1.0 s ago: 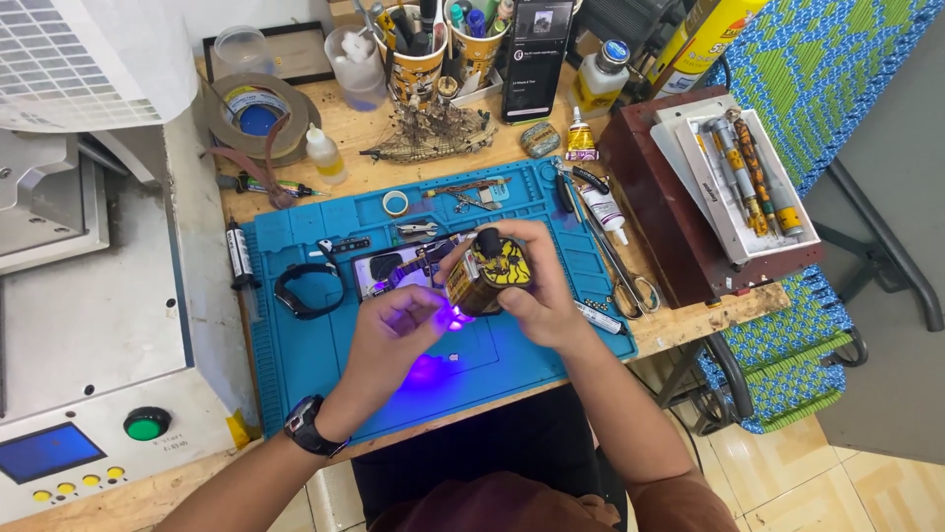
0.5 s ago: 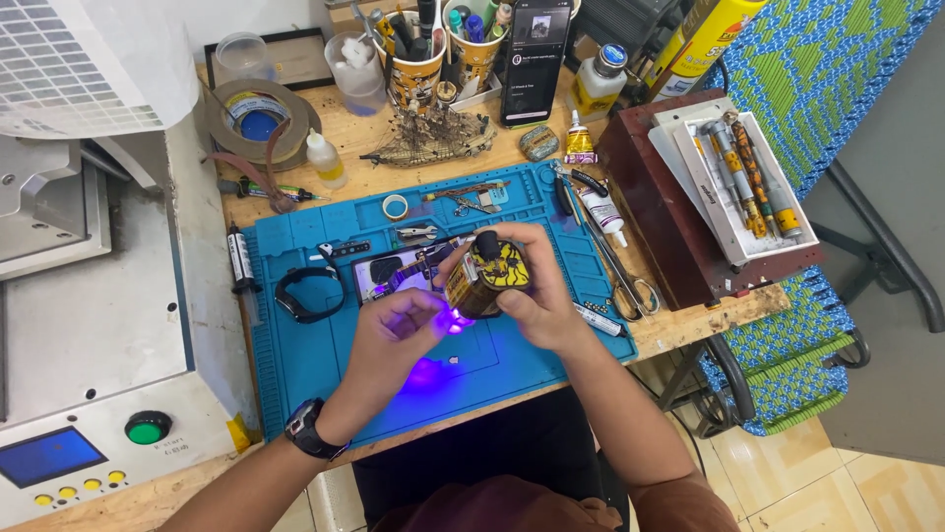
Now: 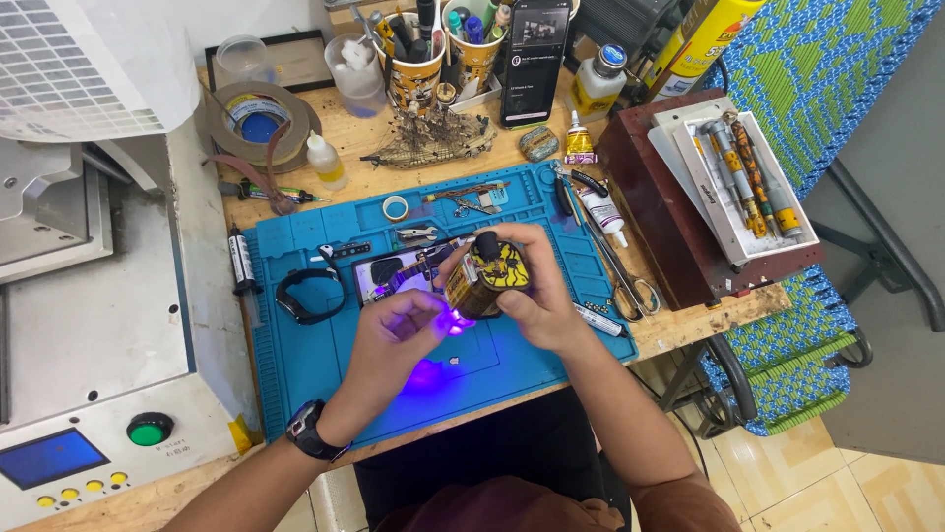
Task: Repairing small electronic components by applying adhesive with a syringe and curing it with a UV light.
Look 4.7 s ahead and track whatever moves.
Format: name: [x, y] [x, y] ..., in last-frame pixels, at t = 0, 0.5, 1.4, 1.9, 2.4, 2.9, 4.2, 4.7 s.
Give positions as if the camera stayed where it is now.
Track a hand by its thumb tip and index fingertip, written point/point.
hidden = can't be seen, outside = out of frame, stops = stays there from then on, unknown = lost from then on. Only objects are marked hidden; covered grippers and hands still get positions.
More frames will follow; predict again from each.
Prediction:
yellow and black UV curing lamp: [489, 273] [486, 274] [496, 271] [491, 276] [480, 332] [476, 325] stops
tiny electronic component: [453, 318] [455, 319] [461, 314] [456, 324] [434, 364] [447, 349] stops
left hand: [460, 314]/[456, 320] [457, 316]/[452, 318] [453, 323]/[458, 321] [462, 335]/[461, 329] [424, 366]/[427, 364] [445, 355]/[442, 357] [432, 358]/[433, 351] [441, 358]/[433, 350]
right hand: [499, 300]/[483, 235] [506, 300]/[485, 232] [534, 290]/[505, 224] [527, 298]/[500, 228] [492, 353]/[498, 299] [480, 341]/[493, 294] [478, 342]/[493, 294] [482, 335]/[497, 289]

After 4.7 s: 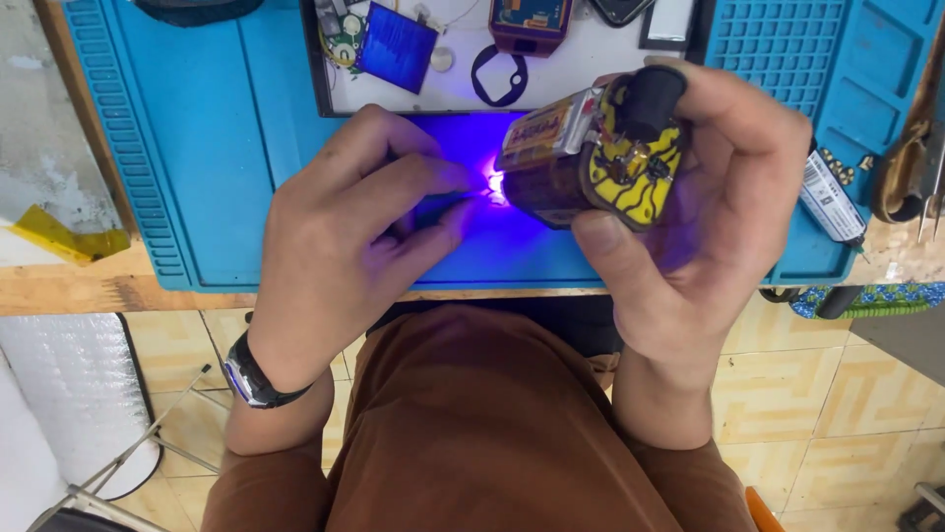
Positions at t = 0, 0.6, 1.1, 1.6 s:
yellow and black UV curing lamp: [594, 155] [549, 183] [478, 212] [430, 231]
left hand: [479, 202]/[465, 185] [410, 177]/[402, 174] unknown
right hand: [596, 212]/[688, 88] [540, 239]/[615, 116] [472, 241]/[509, 151] [611, 313]/[647, 199]

